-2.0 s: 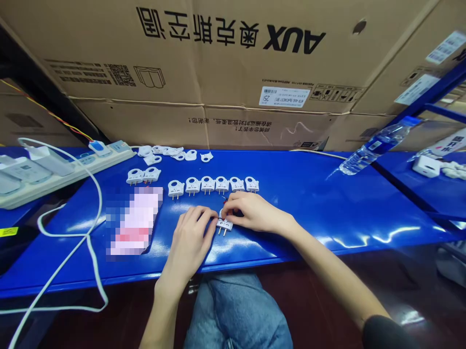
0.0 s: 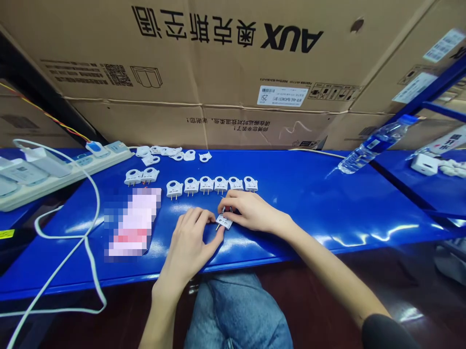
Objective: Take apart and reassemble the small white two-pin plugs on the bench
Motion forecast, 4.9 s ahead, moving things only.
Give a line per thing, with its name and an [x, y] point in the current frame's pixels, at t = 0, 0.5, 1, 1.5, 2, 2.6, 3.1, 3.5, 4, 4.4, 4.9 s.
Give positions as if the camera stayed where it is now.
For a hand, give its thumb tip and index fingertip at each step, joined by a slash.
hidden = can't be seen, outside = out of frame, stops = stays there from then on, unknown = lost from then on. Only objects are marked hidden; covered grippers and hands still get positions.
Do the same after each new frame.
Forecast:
white two-pin plug: [224, 221] [225, 217] [224, 214] [257, 207] [263, 185] stops
white two-pin plug: [250, 183] [250, 183] [250, 183] [250, 183] [250, 183] [249, 183] [241, 215] stops
right hand: [224, 213]/[220, 213] [226, 208]/[224, 211] [226, 224]/[230, 219] [259, 217]/[263, 215] [266, 190]/[267, 190] [255, 186]/[251, 184] [239, 223]/[243, 224] [236, 199]/[229, 197] [234, 201]/[232, 203] [236, 213]/[235, 215] [237, 211]/[238, 213]

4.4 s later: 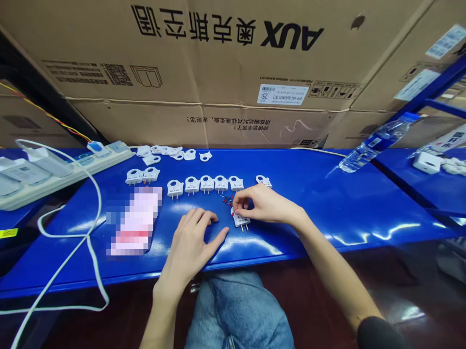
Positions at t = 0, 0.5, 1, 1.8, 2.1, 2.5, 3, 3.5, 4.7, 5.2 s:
left hand: [225, 227]/[217, 224] [225, 226]/[217, 224] [225, 226]/[217, 223] [225, 226]/[218, 222] [226, 226]/[218, 223] [225, 227]/[218, 223] [225, 227]/[218, 223] [225, 226]/[218, 223] [230, 230]/[232, 219] [230, 230]/[230, 216]
right hand: [237, 212]/[235, 214] [237, 210]/[238, 211] [239, 203]/[232, 207] [241, 196]/[233, 200] [238, 196]/[234, 200] [236, 197]/[234, 201] [238, 208]/[235, 213] [239, 212]/[236, 216] [241, 227]/[239, 214] [251, 225]/[253, 217]

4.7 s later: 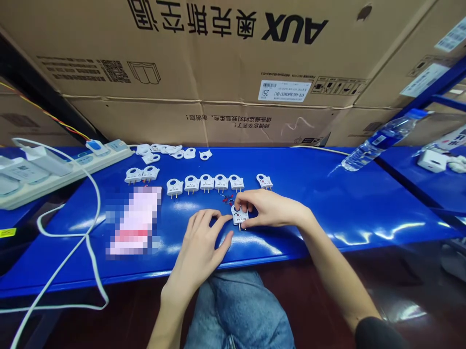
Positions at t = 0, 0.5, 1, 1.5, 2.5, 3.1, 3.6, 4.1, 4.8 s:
white two-pin plug: [240, 214] [247, 212] [249, 192] [249, 183] hidden [249, 182] stops
white two-pin plug: [237, 181] [237, 181] [237, 181] [237, 181] [231, 190] [227, 217] stops
left hand: [229, 230]/[232, 219] [229, 230]/[230, 216] [229, 230]/[229, 217] [229, 230]/[229, 217] [227, 229]/[227, 221] [223, 227]/[223, 223] [222, 227]/[220, 230] [221, 228]/[219, 232] [223, 226]/[220, 220]
right hand: [241, 226]/[238, 213] [251, 225]/[253, 217] [254, 199]/[255, 198] [254, 188]/[255, 188] [241, 195]/[237, 192] [239, 200]/[236, 199] [238, 198]/[231, 199] [229, 213]/[223, 215] [226, 212]/[223, 212]

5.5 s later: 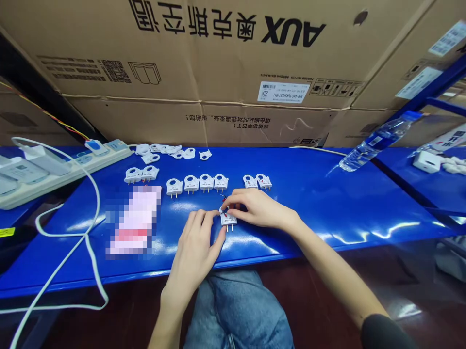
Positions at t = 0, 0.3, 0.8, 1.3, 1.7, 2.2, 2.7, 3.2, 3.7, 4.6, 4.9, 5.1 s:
white two-pin plug: [229, 217] [230, 219] [230, 217] [229, 217] [231, 214] [235, 182] [232, 184] [235, 181] stops
white two-pin plug: [221, 181] [221, 181] [221, 181] [221, 181] [221, 181] [221, 181] [221, 181] [220, 181] [221, 194] [221, 197] [225, 198] [226, 200]
left hand: [224, 226]/[221, 216] [224, 226]/[222, 217] [223, 226]/[221, 220] [223, 226]/[221, 222] [224, 226]/[221, 221] [223, 226]/[221, 221] [223, 227]/[221, 219] [217, 201]/[220, 184] [214, 201]/[220, 196] [214, 207]/[219, 201] [218, 207]/[223, 200] [220, 208]/[225, 200]
right hand: [228, 211]/[222, 211] [225, 213]/[222, 214] [229, 209]/[227, 212] [229, 225]/[233, 220] [238, 222]/[238, 222] [241, 189]/[241, 188] [238, 187]/[237, 185] [232, 197]/[230, 196] [234, 188]/[232, 191] [232, 190]/[226, 188] [230, 192]/[224, 192] [229, 191]/[224, 192]

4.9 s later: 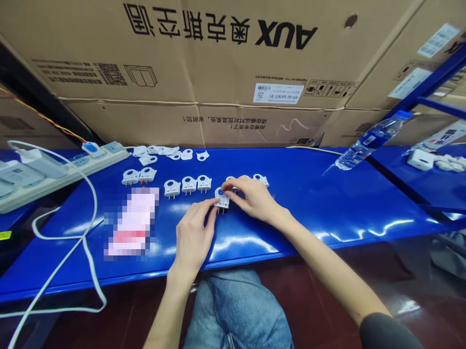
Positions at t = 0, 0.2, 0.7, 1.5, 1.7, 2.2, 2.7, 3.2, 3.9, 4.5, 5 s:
white two-pin plug: [222, 199] [223, 200] [224, 200] [220, 195] [219, 195] [218, 194] [217, 193] [218, 187] stops
white two-pin plug: [204, 182] [204, 182] [204, 182] [204, 182] [204, 182] [204, 182] [204, 182] [204, 182] [204, 182] [204, 189] [201, 198]
left hand: [215, 208]/[220, 200] [217, 208]/[222, 200] [217, 208]/[222, 200] [212, 206]/[216, 199] [213, 206]/[213, 194] [213, 206]/[213, 195] [215, 206]/[210, 193] [211, 205]/[210, 196] [211, 206]/[208, 187] [209, 206]/[207, 190] [202, 208]/[202, 200]
right hand: [227, 192]/[221, 192] [226, 191]/[221, 192] [223, 196]/[220, 197] [221, 202]/[218, 184] [221, 206]/[216, 187] [220, 203]/[215, 186] [220, 202]/[221, 200] [220, 194]/[223, 192] [218, 190]/[219, 188] [220, 188]/[220, 187] [235, 204]/[231, 205]

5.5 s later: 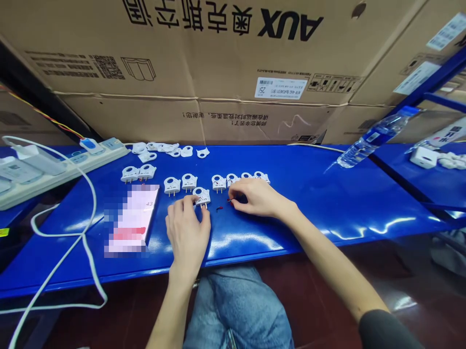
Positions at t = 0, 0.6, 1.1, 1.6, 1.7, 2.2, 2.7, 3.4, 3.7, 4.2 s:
white two-pin plug: [202, 195] [211, 193] [208, 192] [208, 193] [208, 193] [209, 193] [218, 197] [220, 199] [217, 195] [204, 196]
left hand: [203, 205]/[200, 201] [210, 204]/[207, 199] [208, 203]/[204, 198] [208, 203]/[205, 198] [208, 203]/[205, 198] [209, 204]/[206, 198] [216, 206]/[215, 199] [217, 206]/[218, 200] [215, 205]/[213, 198] [203, 204]/[201, 200]
right hand: [234, 200]/[232, 202] [229, 194]/[223, 197] [231, 194]/[223, 192] [231, 198]/[224, 195] [231, 198]/[223, 196] [226, 198]/[217, 197] [222, 193]/[219, 194] [223, 194]/[219, 192] [225, 191]/[220, 191] [228, 188]/[224, 189]

